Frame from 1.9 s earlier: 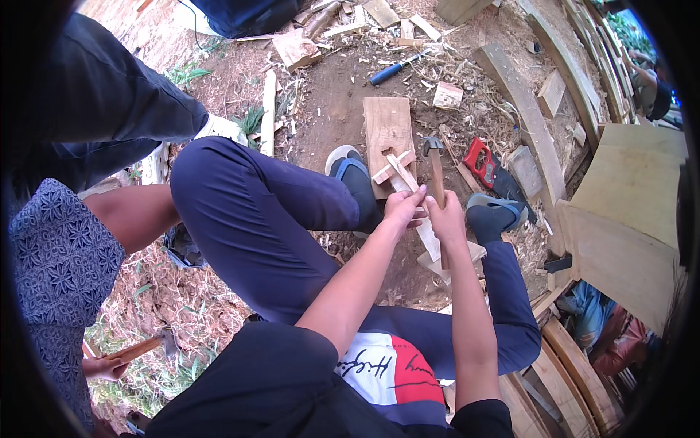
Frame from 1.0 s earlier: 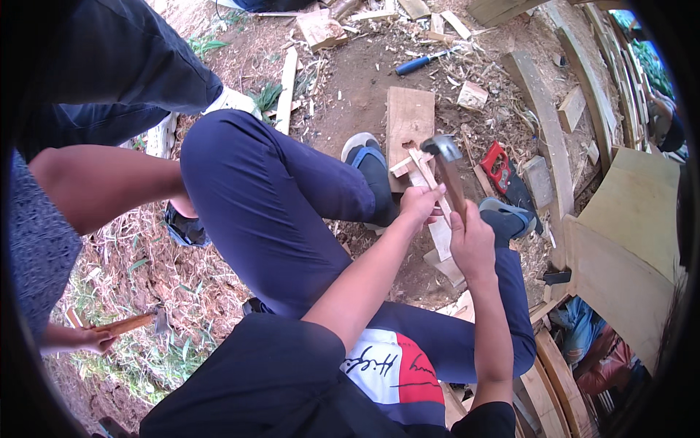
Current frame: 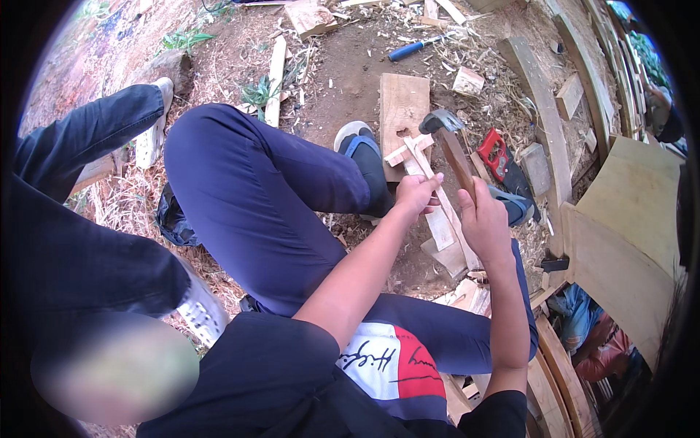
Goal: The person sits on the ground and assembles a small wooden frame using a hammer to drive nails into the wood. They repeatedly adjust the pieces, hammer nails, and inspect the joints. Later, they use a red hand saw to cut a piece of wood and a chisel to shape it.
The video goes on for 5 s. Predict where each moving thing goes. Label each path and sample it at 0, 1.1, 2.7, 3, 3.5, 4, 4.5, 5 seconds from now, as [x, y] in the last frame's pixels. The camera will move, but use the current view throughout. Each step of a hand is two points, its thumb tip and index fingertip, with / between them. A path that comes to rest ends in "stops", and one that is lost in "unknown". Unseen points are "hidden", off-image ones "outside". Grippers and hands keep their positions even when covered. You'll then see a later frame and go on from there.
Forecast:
claw hammer with wooden handle: [459, 166] [460, 167] [456, 177] [497, 161] [455, 179] [485, 165] [476, 187] [448, 177]
right hand: [463, 192]/[471, 181] [465, 187]/[471, 180] [467, 192]/[473, 189] [482, 185]/[483, 183] [466, 198]/[472, 192] [480, 190]/[482, 188] [460, 209]/[466, 203] [447, 204]/[452, 199]

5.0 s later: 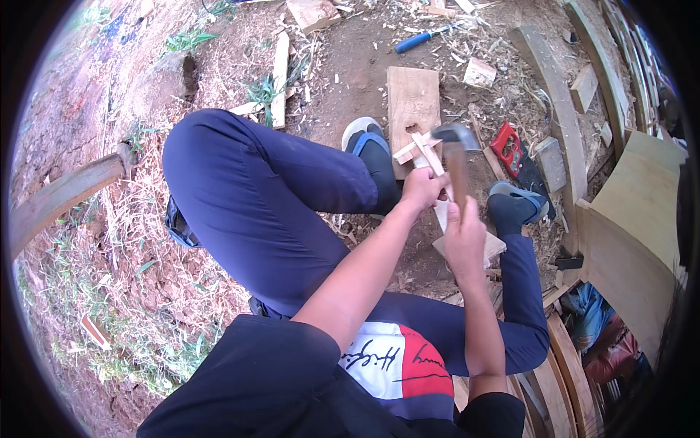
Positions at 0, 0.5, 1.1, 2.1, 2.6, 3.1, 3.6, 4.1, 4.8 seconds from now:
claw hammer with wooden handle: [458, 177] [462, 179] [474, 186] [562, 281] [560, 283] [508, 231] [457, 183] [454, 178] [452, 185]
small wooden frame: [441, 195] [442, 197] [441, 198] [457, 213] [478, 129] [394, 88] [366, 95] [368, 96] [368, 106]
left hand: [451, 174]/[445, 186] [451, 175]/[447, 183] [452, 174]/[446, 185] [469, 233]/[460, 211] [492, 89]/[484, 102] [380, 73]/[375, 70] [365, 73]/[366, 82] [376, 58]/[380, 76] [380, 76]/[379, 92]
right hand: [456, 205]/[462, 200] [450, 205]/[456, 203] [454, 212]/[463, 205] [548, 287]/[547, 274] [545, 291]/[544, 278] [495, 247]/[495, 237] [449, 206]/[454, 199] [445, 202]/[453, 193] [443, 211]/[453, 202]

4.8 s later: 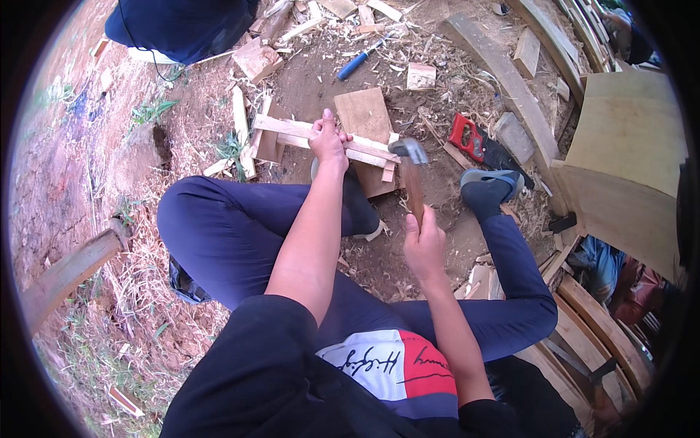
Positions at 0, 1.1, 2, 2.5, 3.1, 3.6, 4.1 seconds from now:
claw hammer with wooden handle: [415, 189] [416, 196] [432, 195] [495, 221] [417, 201] [468, 198] [464, 190]
left hand: [325, 110]/[328, 124] [324, 116]/[332, 128] [328, 114]/[335, 128] [327, 114]/[335, 129] [324, 119]/[331, 133] [328, 114]/[334, 129] [332, 127]/[323, 147]
right hand: [412, 216]/[420, 205] [418, 218]/[430, 210] [429, 222]/[441, 212] [446, 228]/[449, 217] [419, 220]/[427, 215] [433, 220]/[439, 215] [456, 202]/[455, 208]

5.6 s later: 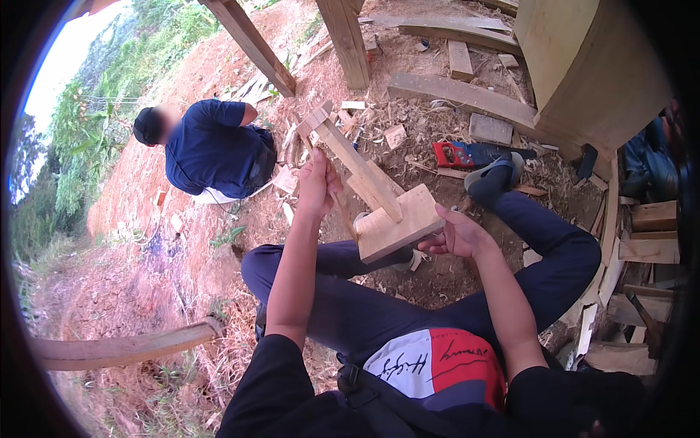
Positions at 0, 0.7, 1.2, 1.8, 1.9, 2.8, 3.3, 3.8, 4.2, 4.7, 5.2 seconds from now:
small wooden frame: [363, 186] [363, 178] [367, 180] [365, 186] [364, 188] [369, 184] [364, 171] [384, 154] [405, 180] [403, 190] [396, 197]
thin wooden strip: [459, 175] [459, 175] [459, 175] [459, 175] [491, 189] [457, 147] [417, 114] [430, 135] [418, 150] [402, 172] [401, 178]
left hand: [316, 148]/[325, 172] [343, 178]/[345, 185] [343, 171]/[342, 170] [339, 187]/[335, 180] [338, 191]/[332, 186] [351, 194]/[353, 196] [367, 165]/[362, 175] [374, 141]/[382, 164] [386, 161]/[395, 179] [385, 170]/[393, 187] [385, 177]/[392, 195]
right hand: [439, 206]/[424, 214] [439, 224]/[444, 217] [449, 226]/[453, 225] [484, 188]/[482, 180] [490, 193]/[491, 183] [476, 161]/[472, 155] [450, 144]/[449, 126] [467, 173]/[460, 149] [448, 180]/[443, 159] [423, 193]/[417, 173] [430, 197]/[417, 178]

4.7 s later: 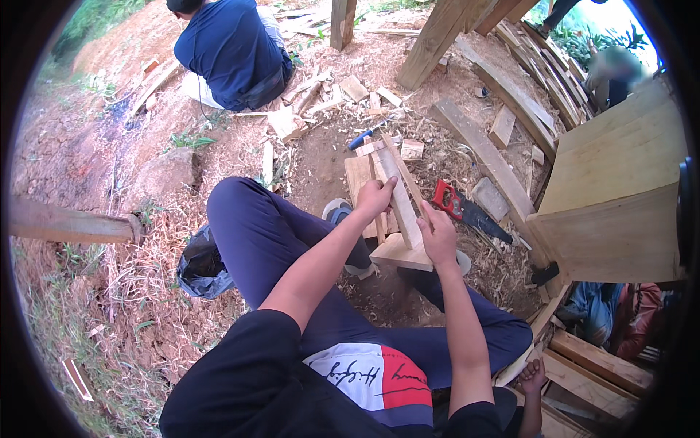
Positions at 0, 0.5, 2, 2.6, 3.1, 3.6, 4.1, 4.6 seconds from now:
thin wooden strip: [413, 192] [390, 179] [423, 185] [455, 206] [451, 225] [453, 235] [480, 243] [484, 245]
left hand: [394, 178]/[390, 197] [388, 183]/[383, 201] [383, 195]/[380, 205] [397, 261]/[389, 247] [387, 277]/[390, 256] [390, 266]/[388, 263] [384, 269]/[381, 255] [380, 268]/[373, 254]
right hand: [420, 221]/[425, 201] [420, 227]/[419, 204] [411, 233]/[419, 213] [409, 241]/[423, 218] [403, 242]/[422, 219] [415, 240]/[423, 224] [418, 238]/[417, 234] [419, 234]/[421, 236]

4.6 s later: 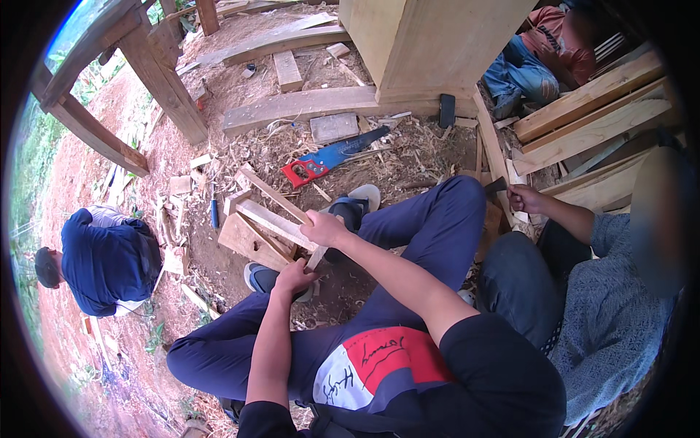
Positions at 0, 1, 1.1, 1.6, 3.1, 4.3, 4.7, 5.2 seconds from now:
small wooden frame: [278, 228] [283, 225] [286, 223] [283, 226] [287, 226] [198, 243] stops
thin wooden strip: [295, 212] [306, 215] [308, 211] [305, 212] [285, 198] [218, 186] [225, 193] [233, 193]
left hand: [317, 275]/[304, 271] [327, 263]/[326, 257] [306, 244]/[312, 242] [277, 222]/[277, 217] [280, 216]/[282, 216] [159, 227]/[183, 214] [171, 227]/[192, 219] [193, 235]/[197, 217]
right hand: [303, 227]/[310, 224] [303, 222]/[314, 224] [304, 221]/[314, 223] [301, 218]/[307, 219] [286, 203]/[292, 206] [254, 214]/[238, 190] [262, 229]/[246, 203] [266, 238]/[250, 215]

